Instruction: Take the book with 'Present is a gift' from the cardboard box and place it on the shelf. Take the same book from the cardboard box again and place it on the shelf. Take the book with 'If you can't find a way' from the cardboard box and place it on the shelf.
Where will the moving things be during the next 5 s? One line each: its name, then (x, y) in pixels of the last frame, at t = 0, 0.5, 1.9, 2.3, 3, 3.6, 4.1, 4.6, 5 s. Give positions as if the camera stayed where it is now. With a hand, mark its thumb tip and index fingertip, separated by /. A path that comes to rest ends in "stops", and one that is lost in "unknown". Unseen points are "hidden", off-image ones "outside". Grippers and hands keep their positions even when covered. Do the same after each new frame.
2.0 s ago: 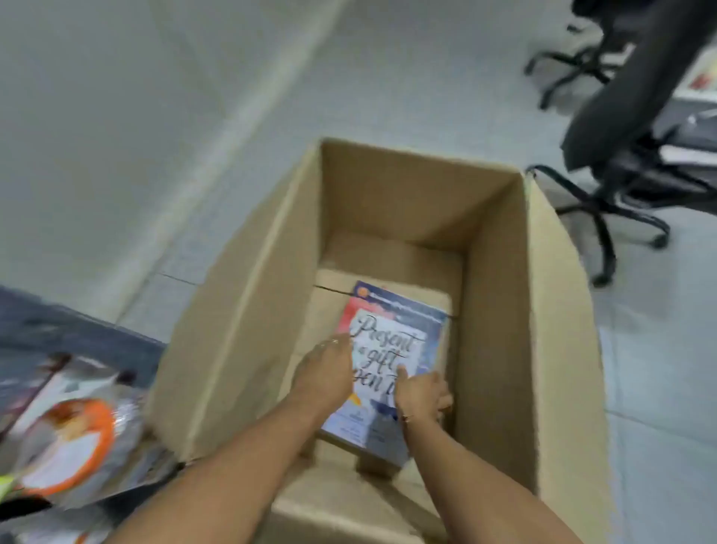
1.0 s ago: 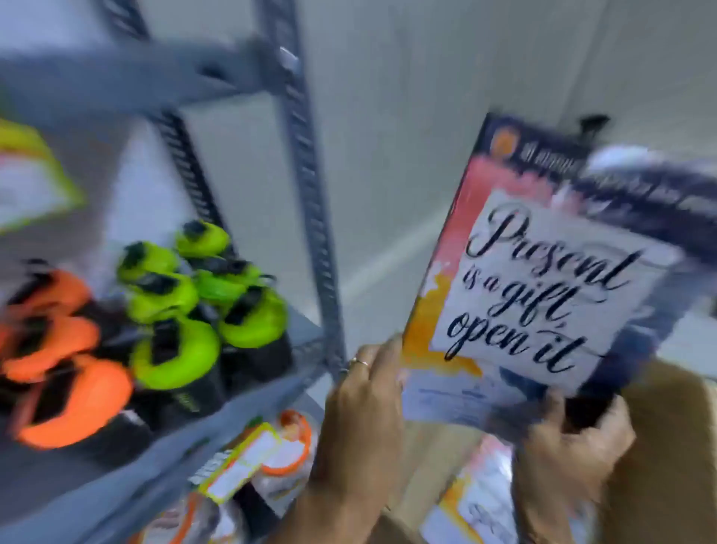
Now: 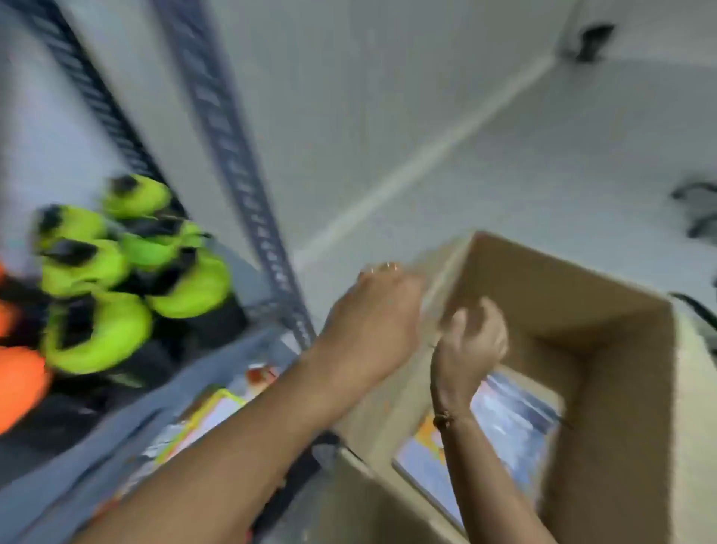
'Present is a gift' book: (493, 443) (480, 442) hidden hidden hidden hidden hidden outside outside
'If you can't find a way' book: hidden hidden hidden hidden (480, 444) (481, 436) (474, 122) hidden outside
left hand: (398, 305)/(411, 296) (438, 447)/(426, 437) unknown
right hand: (462, 314)/(484, 297) (491, 481)/(519, 501) unknown

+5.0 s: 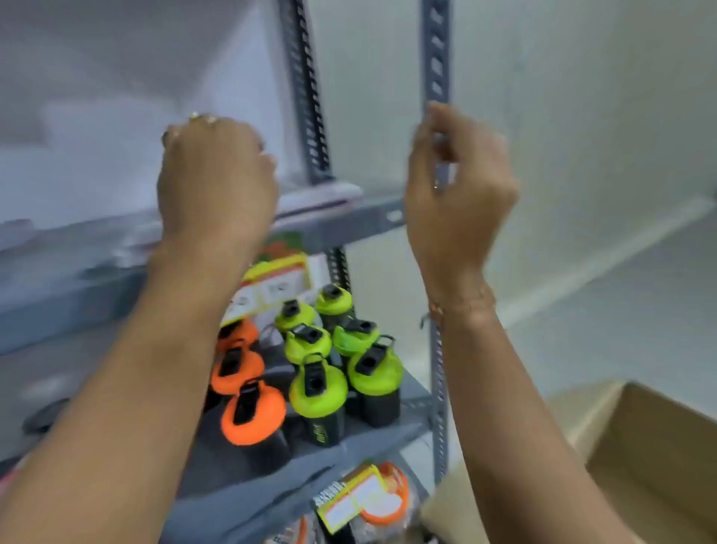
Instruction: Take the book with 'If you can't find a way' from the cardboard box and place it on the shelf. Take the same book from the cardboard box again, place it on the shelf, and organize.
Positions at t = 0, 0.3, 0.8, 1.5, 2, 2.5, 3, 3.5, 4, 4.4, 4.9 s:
'Present is a gift' book: (182, 235) (182, 235) (182, 235) (182, 235) (182, 235) (182, 235) (222, 223) stops
'If you can't find a way' book: (294, 200) (294, 200) (294, 200) (294, 200) (294, 200) (294, 200) (244, 214) stops
'If you can't find a way' book: outside outside outside (673, 457) (231, 108) (228, 190) (228, 186) (223, 187) stops
left hand: (262, 160)/(249, 156) (601, 507)/(603, 506) outside (527, 435)/(529, 394) (115, 139)/(110, 170) (149, 198)/(145, 212) (160, 221)/(146, 200) (143, 222)/(131, 204) (146, 218)/(132, 198) (141, 219)/(128, 202) (138, 221)/(124, 198)
right hand: (445, 130)/(442, 115) (663, 532)/(660, 518) outside (694, 515)/outside (335, 103)/(328, 98) (307, 157)/(310, 169) (312, 202)/(306, 178) (311, 192)/(315, 178) (309, 188)/(318, 172) stops

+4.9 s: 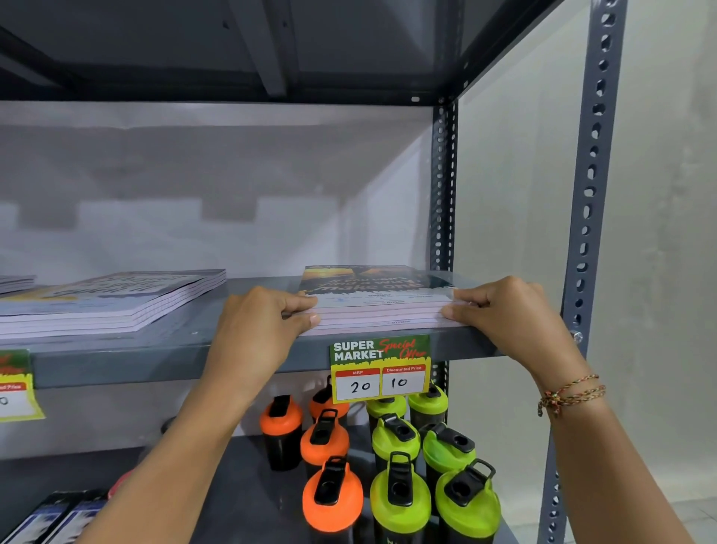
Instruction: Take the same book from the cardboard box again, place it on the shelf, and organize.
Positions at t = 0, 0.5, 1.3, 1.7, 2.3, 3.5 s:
left hand: (313, 303)/(307, 282) (310, 307)/(306, 284) (309, 309)/(308, 283) (308, 309)/(306, 287) (308, 315)/(308, 290) (361, 319)/(362, 290)
right hand: (443, 301)/(454, 284) (452, 304)/(463, 286) (459, 298)/(461, 285) (465, 298)/(462, 284) (458, 311)/(460, 288) (389, 310)/(379, 290)

